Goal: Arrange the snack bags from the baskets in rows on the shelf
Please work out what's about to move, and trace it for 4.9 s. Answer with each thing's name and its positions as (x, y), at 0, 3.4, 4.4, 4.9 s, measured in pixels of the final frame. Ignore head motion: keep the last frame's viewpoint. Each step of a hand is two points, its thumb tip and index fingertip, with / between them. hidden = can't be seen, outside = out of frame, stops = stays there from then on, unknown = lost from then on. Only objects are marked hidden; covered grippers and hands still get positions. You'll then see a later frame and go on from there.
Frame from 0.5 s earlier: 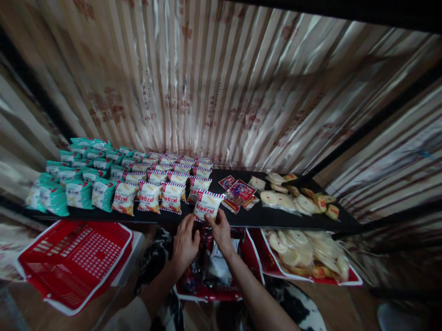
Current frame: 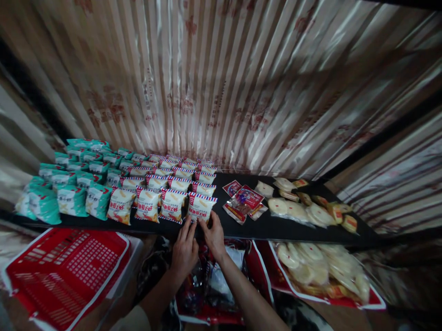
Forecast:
white snack bag with striped edges: hidden (224, 292) (221, 277) (200, 245)
left hand: (192, 239)/(196, 222) (213, 287)/(209, 272) (215, 272)/(229, 259) (189, 237)/(192, 226)
right hand: (201, 218)/(206, 210) (243, 284)/(237, 271) (225, 285)/(217, 266) (212, 249)/(210, 246)

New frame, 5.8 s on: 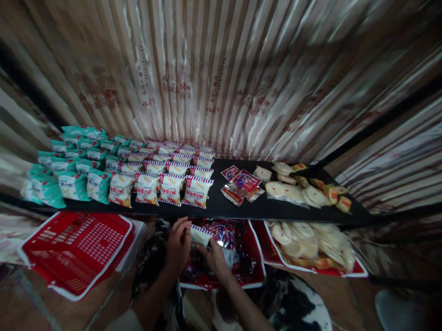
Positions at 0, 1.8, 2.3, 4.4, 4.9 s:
white snack bag with striped edges: (201, 237) (201, 191) (201, 193) (194, 195) (194, 195)
left hand: (186, 232)/(191, 225) (198, 202)/(187, 186) (198, 203)/(187, 188) (217, 255)/(214, 252) (211, 247)/(211, 250)
right hand: (198, 245)/(199, 240) (212, 175)/(204, 173) (207, 198)/(208, 194) (219, 252)/(219, 245) (222, 250)/(220, 244)

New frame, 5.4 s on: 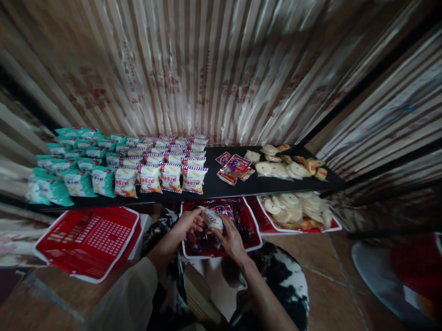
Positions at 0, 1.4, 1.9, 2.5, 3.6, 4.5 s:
white snack bag with striped edges: (212, 220) (172, 190) (174, 182) (170, 181) stops
left hand: (202, 209)/(203, 221) (159, 203)/(161, 190) (152, 194)/(157, 184) (152, 187)/(150, 178) (151, 186)/(142, 173) (151, 187)/(140, 175)
right hand: (214, 228)/(216, 214) (171, 196)/(177, 186) (174, 188)/(180, 180) (170, 187)/(175, 178) (171, 185)/(180, 173) (170, 180)/(187, 170)

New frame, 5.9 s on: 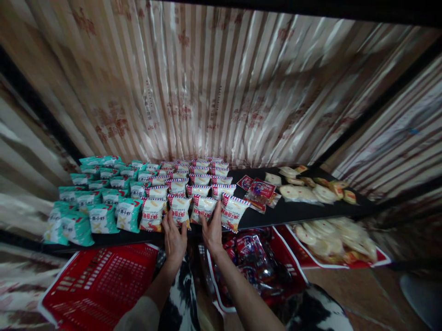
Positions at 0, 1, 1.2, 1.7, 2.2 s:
left hand: (183, 222)/(172, 209) (199, 231)/(205, 218) (200, 232)/(206, 218) (202, 232)/(206, 217) (206, 237)/(208, 222)
right hand: (203, 214)/(218, 201) (226, 231)/(233, 215) (235, 220)/(254, 211) (229, 215)/(236, 202) (228, 209)/(233, 197)

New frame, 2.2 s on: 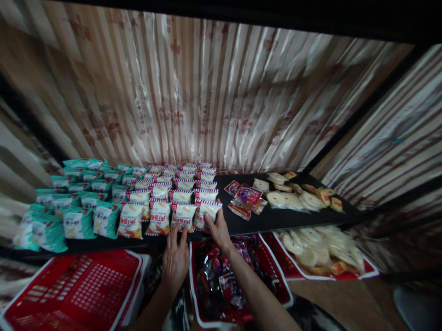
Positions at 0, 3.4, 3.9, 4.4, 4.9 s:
flat red and clear snack packet: (244, 201) (244, 201) (248, 198) (240, 208) (250, 220)
left hand: (183, 243)/(186, 227) (210, 224)/(203, 211) (210, 229)/(207, 215) (219, 253)/(217, 239) (241, 278)/(241, 259)
right hand: (207, 214)/(214, 201) (218, 169)/(207, 171) (235, 197)/(234, 192) (235, 220)/(237, 206) (260, 234)/(255, 224)

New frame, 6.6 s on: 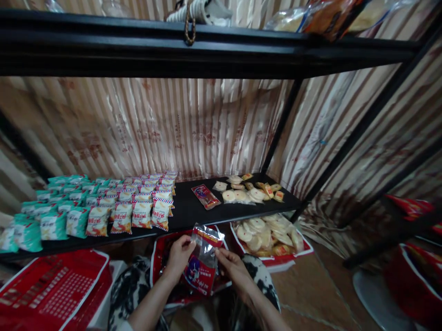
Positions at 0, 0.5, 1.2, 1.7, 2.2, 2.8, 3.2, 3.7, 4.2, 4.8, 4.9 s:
flat red and clear snack packet: (204, 258) (201, 236) (200, 215) (192, 197) (194, 188) (193, 184) (189, 176) (186, 180) stops
flat red and clear snack packet: (206, 197) (206, 197) (206, 197) (210, 198) (212, 195) (212, 195) (212, 195) (212, 195) (211, 197) (208, 209) (207, 210)
left hand: (198, 240)/(196, 245) (196, 221)/(195, 227) (199, 206)/(196, 209) (189, 193)/(187, 197) (192, 186)/(189, 187) (191, 184)/(185, 183) (189, 186)/(188, 181) (190, 192)/(189, 186) (198, 199)/(201, 193) (203, 226)/(208, 222) (202, 226)/(207, 222)
right hand: (215, 249)/(212, 259) (209, 229)/(207, 236) (205, 207)/(204, 209) (205, 202)/(204, 197) (197, 187)/(198, 186) (195, 182)/(196, 182) (191, 179)/(192, 177) (189, 183)/(193, 178) (200, 190)/(200, 189) (208, 220)/(204, 215) (207, 220)/(204, 216)

